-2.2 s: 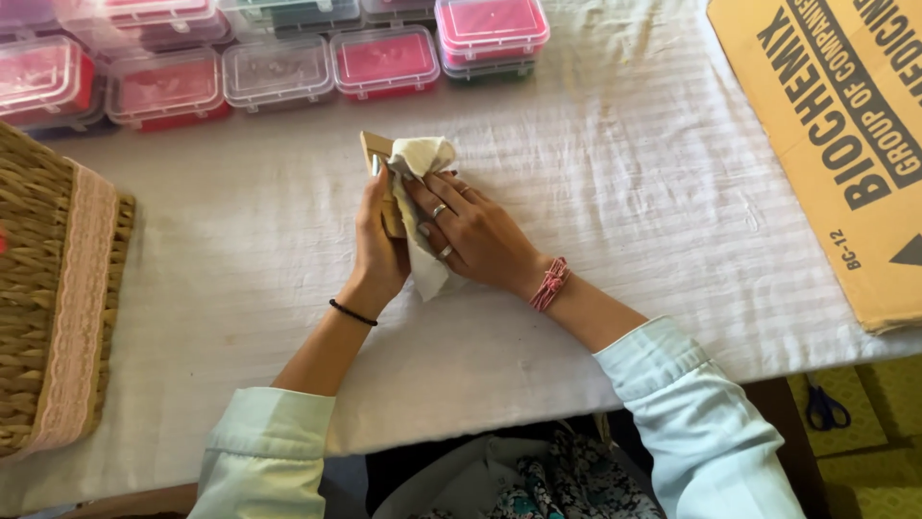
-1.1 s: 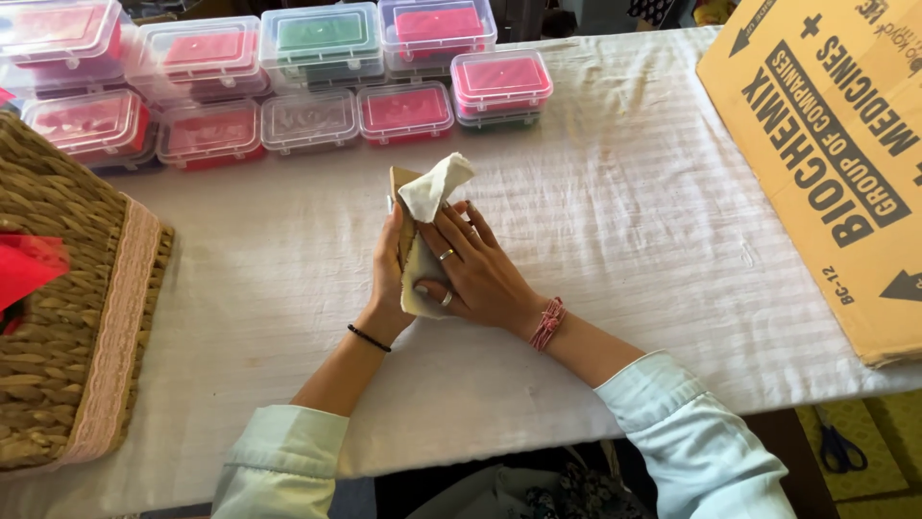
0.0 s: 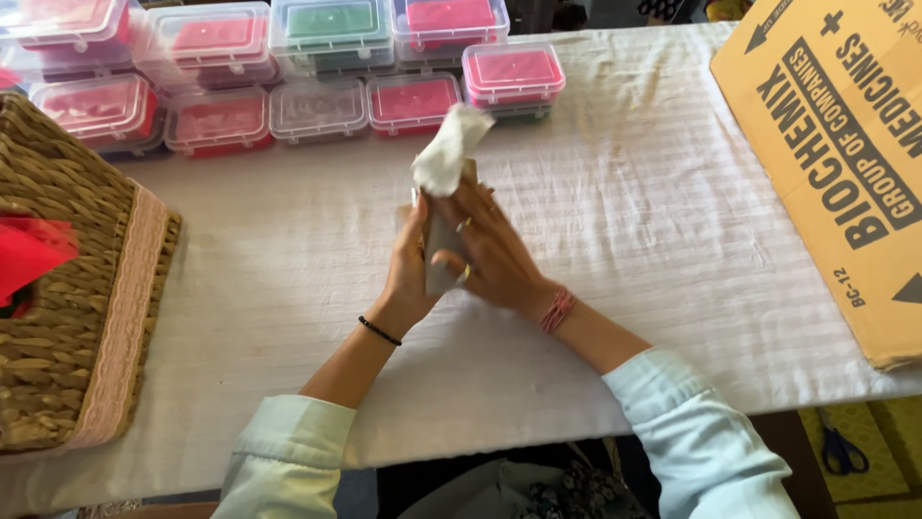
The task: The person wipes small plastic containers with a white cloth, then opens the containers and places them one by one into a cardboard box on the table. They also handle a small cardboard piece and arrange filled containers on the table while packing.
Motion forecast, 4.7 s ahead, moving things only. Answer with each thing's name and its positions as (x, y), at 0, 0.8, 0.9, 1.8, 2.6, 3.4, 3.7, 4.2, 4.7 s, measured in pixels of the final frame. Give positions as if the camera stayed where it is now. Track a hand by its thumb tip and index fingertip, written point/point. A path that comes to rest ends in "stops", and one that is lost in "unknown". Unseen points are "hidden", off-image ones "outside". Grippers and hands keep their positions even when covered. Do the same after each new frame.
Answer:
white cloth: (447, 166) (460, 148) (442, 180) (455, 195) (460, 203) (440, 202) (445, 192) (446, 196) (446, 205)
brown rectangular block: (436, 223) (434, 203) (433, 246) (421, 210) (429, 220) (435, 243) (439, 235) (443, 236) (436, 247)
left hand: (414, 202)/(456, 191) (416, 200)/(456, 190) (412, 198)/(457, 186) (398, 199)/(441, 186) (412, 213)/(455, 202) (408, 215)/(457, 212) (405, 215)/(457, 212) (403, 211)/(449, 203) (402, 210)/(447, 203)
right hand: (434, 269)/(439, 191) (435, 257)/(443, 178) (441, 268)/(442, 191) (462, 258)/(442, 228) (452, 254)/(451, 234) (449, 256)/(434, 225) (461, 249)/(441, 220) (472, 234)/(455, 203) (469, 257)/(449, 229)

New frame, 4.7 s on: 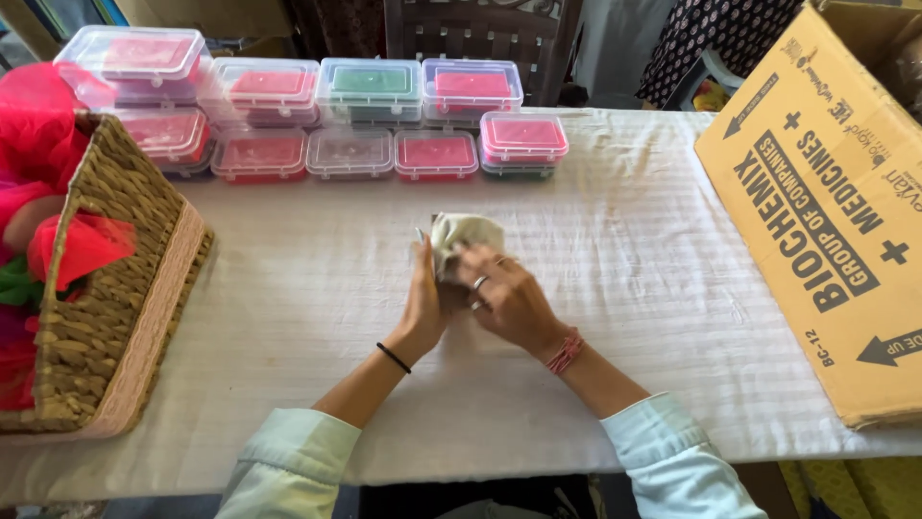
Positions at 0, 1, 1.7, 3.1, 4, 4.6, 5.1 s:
white cloth: (461, 238) (482, 218) (453, 236) (455, 212) (462, 215) (504, 198) (529, 189)
brown rectangular block: (447, 277) (472, 279) (449, 246) (450, 244) (445, 265) (478, 242) (487, 248)
left hand: (420, 240)/(460, 238) (443, 248)/(463, 233) (400, 237)/(465, 237) (439, 226)/(458, 219) (438, 238)/(439, 213) (473, 211)/(476, 194) unknown
right hand: (479, 286)/(462, 259) (498, 281)/(482, 226) (447, 311)/(440, 268) (466, 260)/(457, 237) (476, 270)/(461, 248) (501, 254)/(502, 228) (536, 225)/(540, 204)

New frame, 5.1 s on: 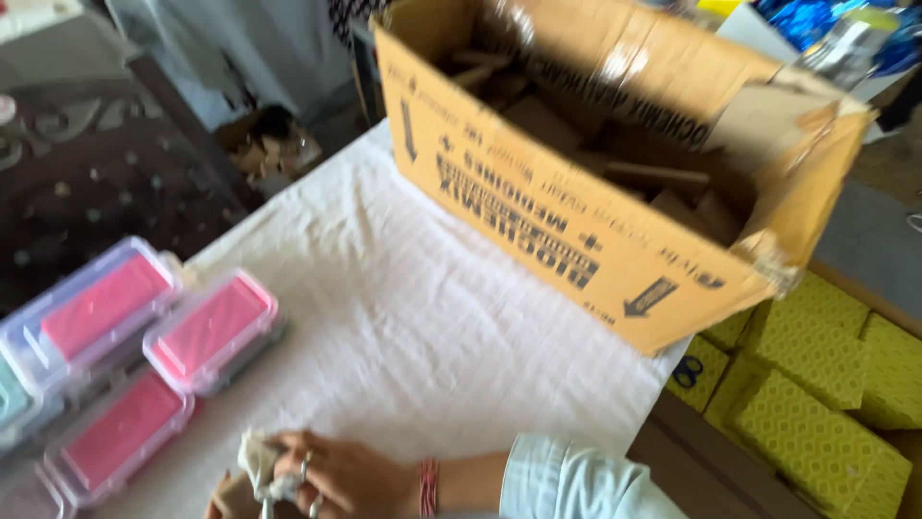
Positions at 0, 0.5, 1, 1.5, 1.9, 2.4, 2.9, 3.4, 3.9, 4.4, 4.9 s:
white cloth: (259, 464) (290, 464) outside outside outside outside outside outside outside outside outside
right hand: (301, 494)/(284, 476) (327, 473)/(305, 454) (306, 511)/(282, 492) outside outside outside outside outside outside outside outside

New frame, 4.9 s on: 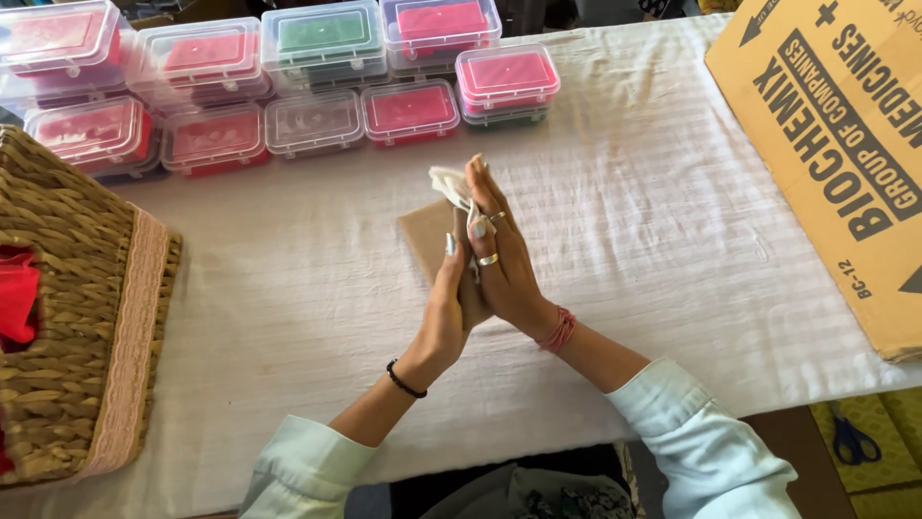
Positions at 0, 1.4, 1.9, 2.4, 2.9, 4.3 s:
white cloth: (455, 192) (476, 202) (460, 249) (440, 225) (427, 247) (450, 234)
brown rectangular block: (468, 271) (478, 266) (426, 235) (398, 221) (394, 219) (427, 232)
left hand: (447, 250)/(469, 225) (473, 243)/(480, 255) (404, 223)/(427, 223) (372, 225)/(430, 208) (366, 227)/(418, 208) (375, 228)/(453, 214)
right hand: (474, 233)/(465, 176) (496, 201)/(488, 194) (465, 241)/(465, 206) (443, 273)/(422, 222) (434, 291)/(399, 257) (442, 286)/(410, 239)

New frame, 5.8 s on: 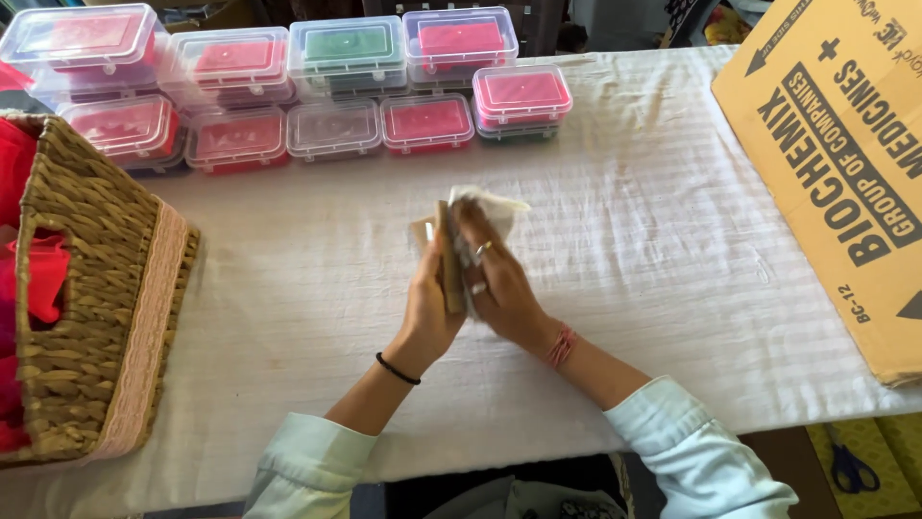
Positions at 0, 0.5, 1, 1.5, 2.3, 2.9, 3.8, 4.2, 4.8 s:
white cloth: (483, 216) (458, 223) (464, 239) (484, 205) (493, 255) (483, 224) (477, 248) (527, 232) (468, 273)
brown rectangular block: (451, 259) (442, 239) (418, 236) (478, 289) (466, 256) (449, 241) (484, 295) (511, 289) (432, 236)
left hand: (428, 236)/(459, 218) (413, 229)/(463, 215) (379, 215)/(439, 197) (452, 256)/(480, 250) (451, 243)/(457, 252) (448, 263)/(459, 234) (458, 266)/(485, 266) (505, 280)/(514, 297) (417, 236)/(424, 239)
right hand: (467, 264)/(457, 213) (473, 279)/(434, 224) (468, 286)/(435, 262) (474, 255)/(463, 211) (503, 224)/(481, 214) (473, 262)/(465, 211) (480, 248)/(470, 224) (549, 190)/(534, 220) (468, 271)/(463, 245)

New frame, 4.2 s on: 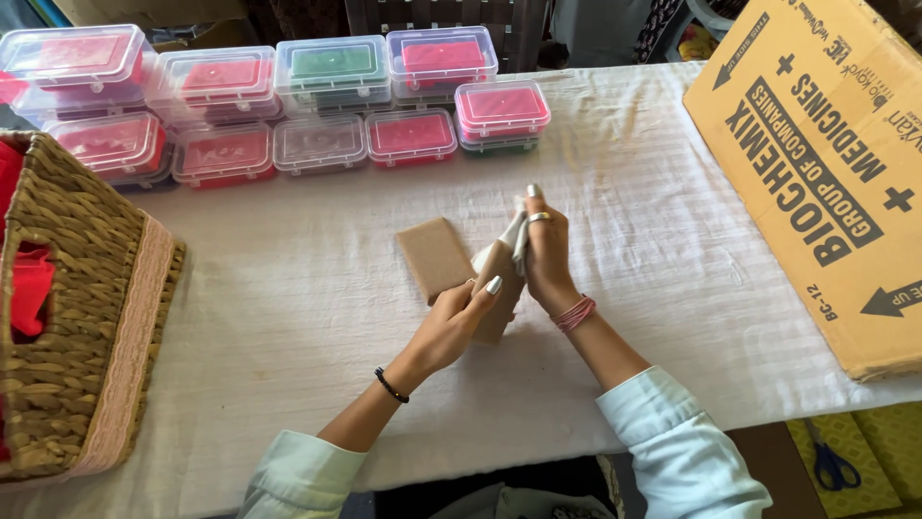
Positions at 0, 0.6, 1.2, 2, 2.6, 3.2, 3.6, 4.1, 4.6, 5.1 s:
white cloth: (513, 238) (455, 278) (481, 210) (504, 243) (462, 271) (443, 234) (448, 197) (507, 228) (426, 287) (493, 212)
brown rectangular block: (497, 293) (420, 242) (453, 276) (485, 285) (431, 259) (422, 251) (437, 269) (460, 267) (405, 250) (454, 264)
left hand: (491, 284)/(501, 301) (405, 243)/(412, 245) (439, 272)/(460, 254) (463, 264)/(480, 283) (417, 246)/(412, 236) (405, 249)/(440, 236) (416, 251)/(446, 242) (435, 248)/(459, 253) (388, 246)/(392, 223) (422, 246)/(453, 234)
right hand: (533, 196)/(519, 226) (455, 276)/(451, 251) (468, 262)/(474, 208) (511, 212)/(507, 225) (464, 278)/(456, 261) (434, 295)/(427, 238) (440, 254)/(429, 207) (528, 205)/(506, 216) (428, 306)/(419, 272) (498, 219)/(492, 197)

